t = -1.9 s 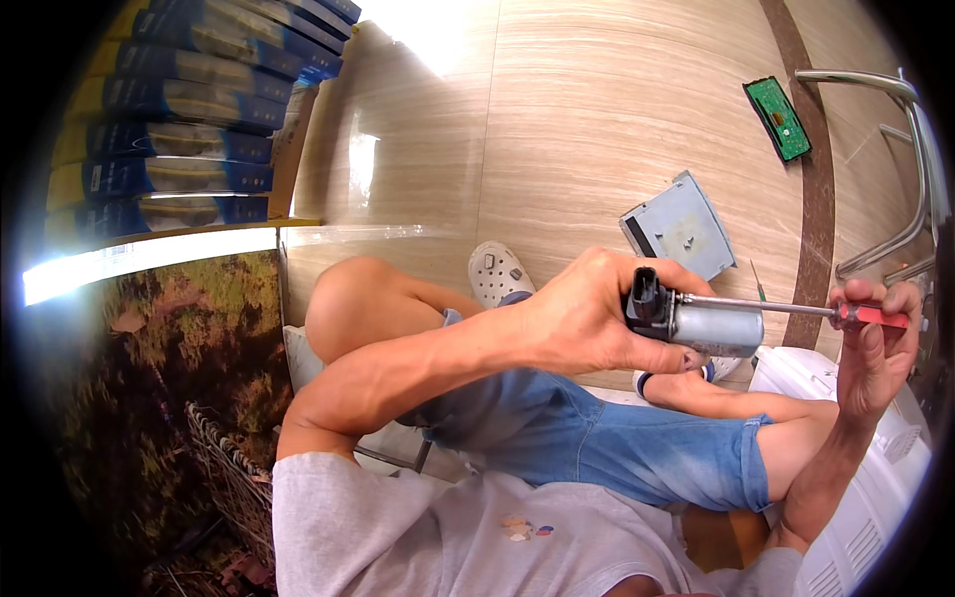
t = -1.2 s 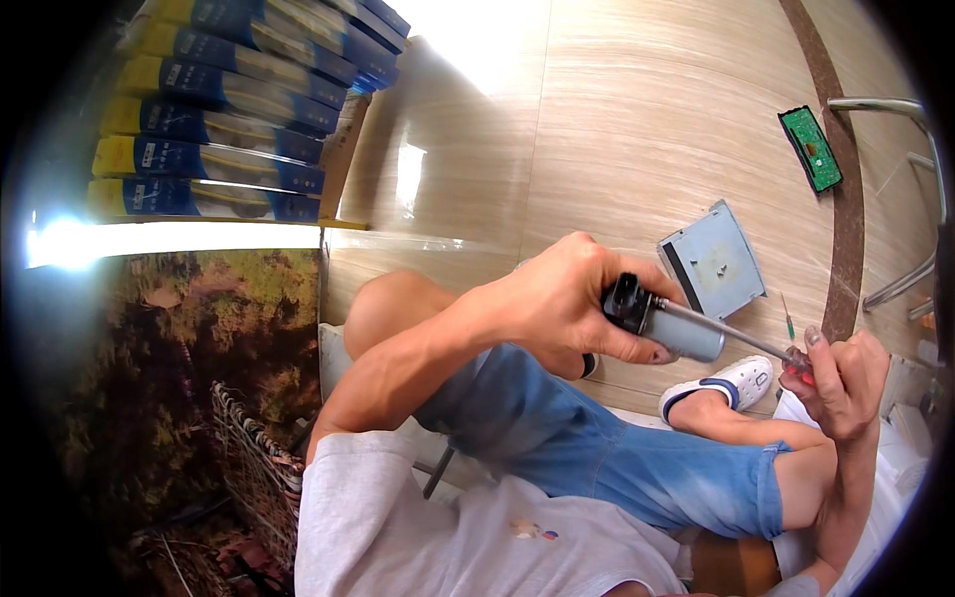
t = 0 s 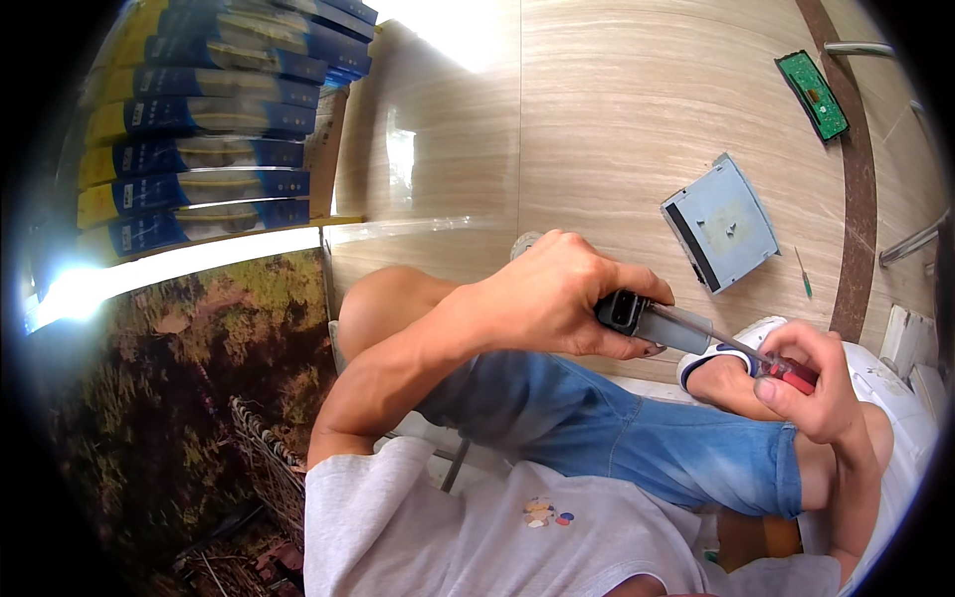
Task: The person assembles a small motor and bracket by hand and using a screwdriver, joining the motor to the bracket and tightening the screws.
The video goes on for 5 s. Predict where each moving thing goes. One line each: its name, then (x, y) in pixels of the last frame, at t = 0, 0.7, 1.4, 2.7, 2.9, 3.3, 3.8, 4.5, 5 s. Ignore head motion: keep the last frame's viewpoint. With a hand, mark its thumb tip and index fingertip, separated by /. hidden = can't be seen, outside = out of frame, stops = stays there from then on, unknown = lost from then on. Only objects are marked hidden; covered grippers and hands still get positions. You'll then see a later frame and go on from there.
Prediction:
silver motor with black gear housing: (651, 321) (656, 328) (658, 331) (655, 330) (655, 327) (659, 344) (652, 349) (658, 358) (653, 334)
red-handled screwdriver: (749, 352) (750, 355) (756, 346) (744, 374) (742, 343) (735, 367) (731, 360) (727, 363) (723, 346)
left hand: (642, 347)/(660, 301) (642, 351)/(661, 305) (649, 354)/(666, 311) (637, 353)/(659, 308) (645, 346)/(662, 304) (643, 361)/(662, 318) (629, 369)/(657, 324) (634, 370)/(663, 331) (642, 361)/(659, 310)
right hand: (764, 378)/(770, 364) (765, 375)/(773, 351) (780, 358)/(787, 336) (755, 388)/(752, 390) (751, 361)/(764, 341) (739, 367)/(750, 379) (729, 365)/(749, 372) (728, 361)/(756, 377) (730, 349)/(759, 369)

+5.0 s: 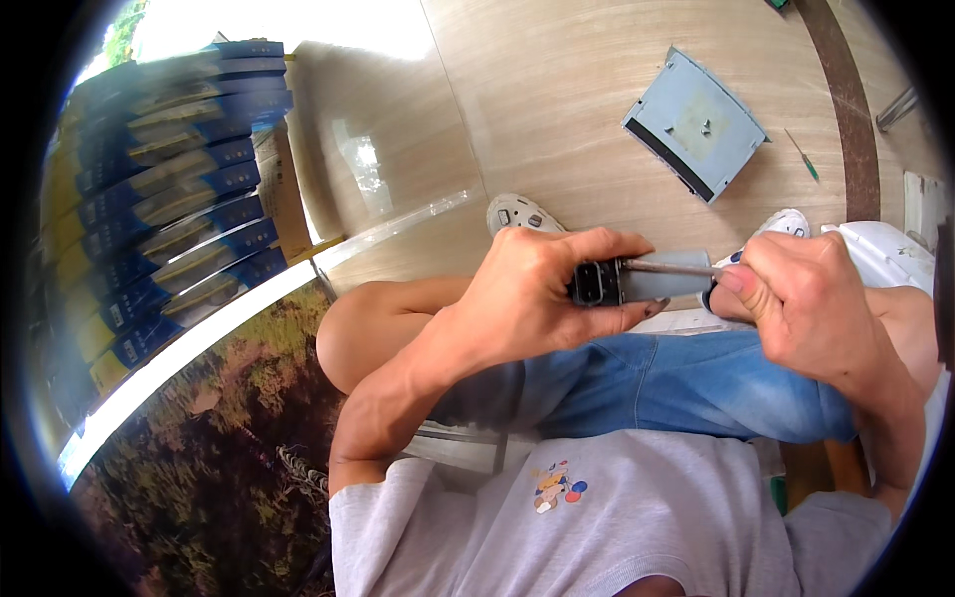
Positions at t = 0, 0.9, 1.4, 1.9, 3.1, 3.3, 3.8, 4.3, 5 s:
silver motor with black gear housing: (636, 279) (646, 269) (647, 275) (644, 274) (642, 240) (612, 195) (640, 86) outside hidden
red-handled screwdriver: (721, 272) (755, 279) (753, 274) (752, 273) (738, 255) (808, 156) hidden hidden hidden
left hand: (632, 312)/(635, 250) (680, 310)/(665, 258) (680, 314)/(664, 265) (677, 313)/(662, 264) (675, 275)/(647, 240) (612, 139)/(630, 164) outside unknown
right hand: (730, 274)/(771, 290) (780, 298)/(800, 273) (777, 301)/(797, 268) (773, 299)/(796, 263) (753, 253)/(790, 265) (793, 160)/(813, 158) (825, 12)/(851, 24) unknown

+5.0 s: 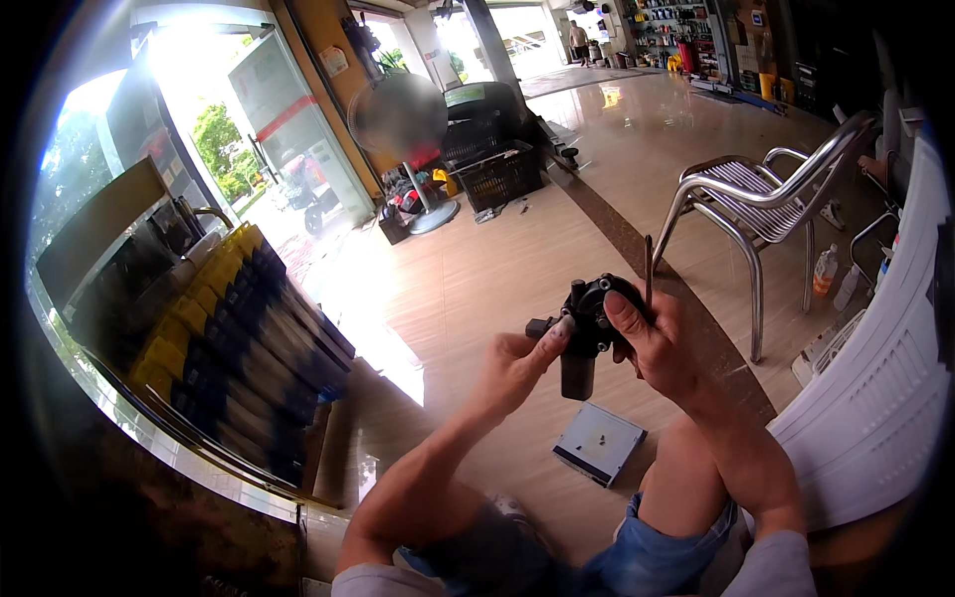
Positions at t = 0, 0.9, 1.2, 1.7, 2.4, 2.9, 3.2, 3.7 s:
silver motor with black gear housing: (588, 328) (491, 358) (454, 378) (466, 386) (523, 487) (531, 491) (530, 495) (535, 502)
red-handled screwdriver: (648, 296) (587, 414) (569, 510) (567, 500) (567, 489) (567, 489) hidden hidden
small metal screw: (580, 445) (580, 445) (580, 445) (580, 445) (580, 446) (569, 431) (524, 467) (524, 474)
left hand: (558, 325)/(552, 351) (480, 329)/(497, 339) (450, 326)/(466, 338) (468, 361)/(481, 371) (496, 463)/(529, 471) (496, 470)/(539, 477) (502, 474)/(545, 480) (504, 484)/(548, 482)
right hand: (608, 295)/(593, 304) (610, 433)/(618, 429) (596, 522)/(600, 520) (589, 510)/(586, 506) (582, 453)/(587, 450) (576, 435)/(578, 436) (541, 480)/(541, 478) (543, 489)/(542, 485)

